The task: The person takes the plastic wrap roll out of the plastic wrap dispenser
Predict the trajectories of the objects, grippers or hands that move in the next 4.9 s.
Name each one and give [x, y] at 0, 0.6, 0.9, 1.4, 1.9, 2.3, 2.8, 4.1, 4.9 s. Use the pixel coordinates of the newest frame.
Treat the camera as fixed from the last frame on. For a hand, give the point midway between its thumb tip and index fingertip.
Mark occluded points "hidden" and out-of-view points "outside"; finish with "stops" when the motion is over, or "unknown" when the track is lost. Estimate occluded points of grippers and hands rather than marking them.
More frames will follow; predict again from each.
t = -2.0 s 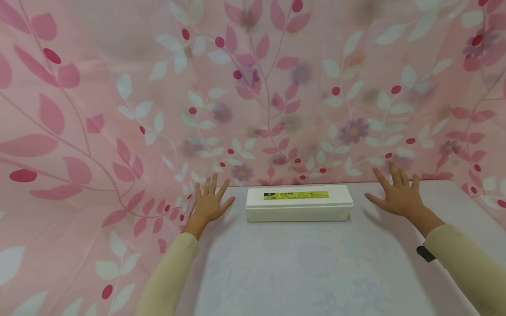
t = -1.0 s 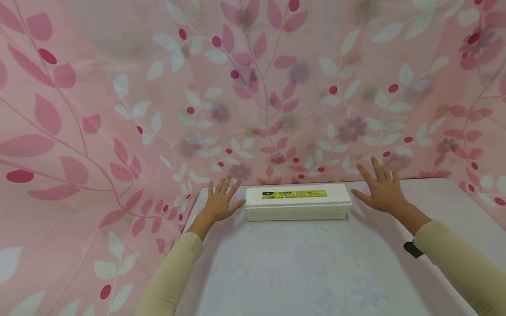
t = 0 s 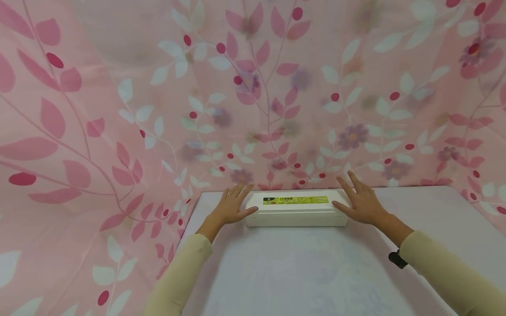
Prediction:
left hand: [253, 197] [258, 199] [260, 199] [261, 200] [259, 205] [259, 206] stops
right hand: [336, 191] [325, 195] [324, 198] [326, 202] stops

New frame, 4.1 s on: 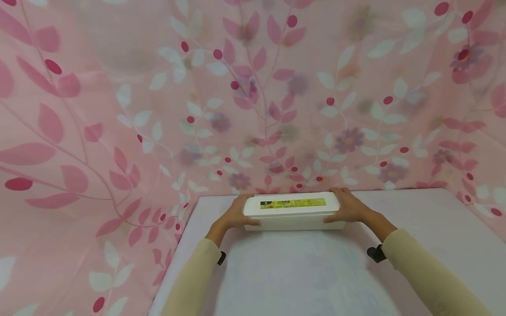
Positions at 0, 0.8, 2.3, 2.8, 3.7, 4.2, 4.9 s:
white dispenser lid with yellow-green label: [292, 204] [291, 205] [286, 218] [284, 227] [286, 234] [283, 240] [287, 244]
left hand: [256, 210] [254, 212] [245, 226] [245, 233] [246, 240] [245, 245] [248, 248]
right hand: [325, 206] [326, 206] [322, 220] [320, 229] [322, 235] [319, 244] [322, 249]

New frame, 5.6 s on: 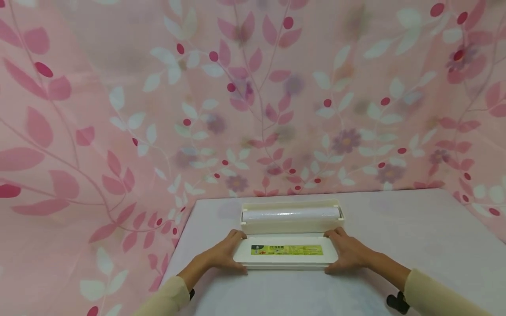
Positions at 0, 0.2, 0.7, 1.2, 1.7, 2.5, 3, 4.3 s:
left hand: [246, 257] [246, 259] [242, 257] [239, 256] [238, 256] [239, 256] [239, 256] [218, 226]
right hand: [322, 254] [323, 255] [326, 254] [328, 253] [328, 253] [330, 255] [330, 256] [358, 216]

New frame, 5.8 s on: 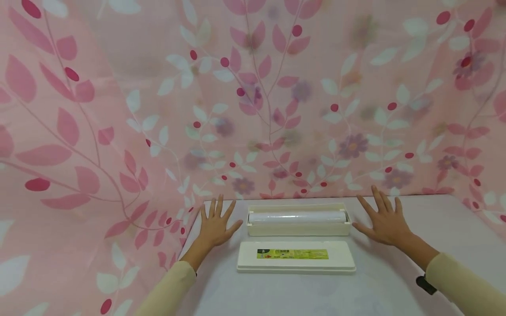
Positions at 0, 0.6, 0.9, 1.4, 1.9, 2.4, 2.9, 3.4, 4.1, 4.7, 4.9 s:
left hand: [234, 212] [238, 207] [246, 207] [251, 204] unknown
right hand: [355, 211] [348, 205] [342, 205] [332, 204] [320, 205] [312, 205] [310, 206] [310, 212] [304, 217] stops

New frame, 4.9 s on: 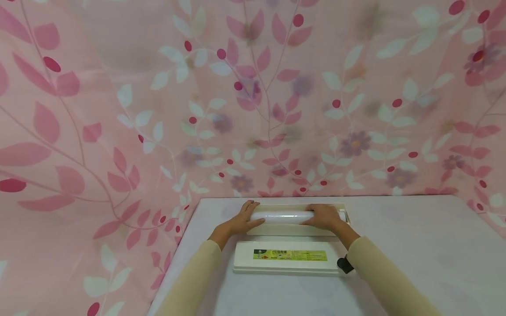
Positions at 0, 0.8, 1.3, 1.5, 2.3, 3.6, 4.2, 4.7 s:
plastic wrap roll: [296, 217] [297, 216] [296, 216] [296, 216] [299, 212] [309, 207] [310, 207] [315, 201]
right hand: [302, 220] [301, 222] [300, 221] [301, 222] [300, 217] [313, 209] [314, 209] [319, 205]

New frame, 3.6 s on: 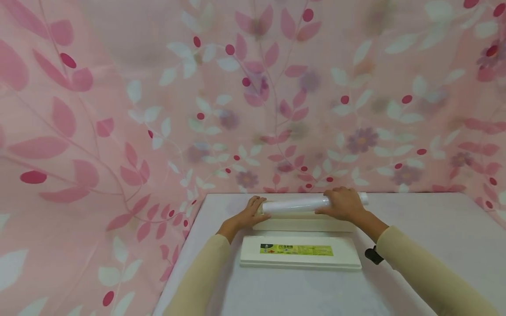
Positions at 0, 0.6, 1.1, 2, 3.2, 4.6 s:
plastic wrap roll: [315, 204] [316, 203] [321, 198] [326, 192] [341, 198] [373, 209]
right hand: [319, 206] [320, 205] [325, 201] [332, 199] [338, 199] [371, 204]

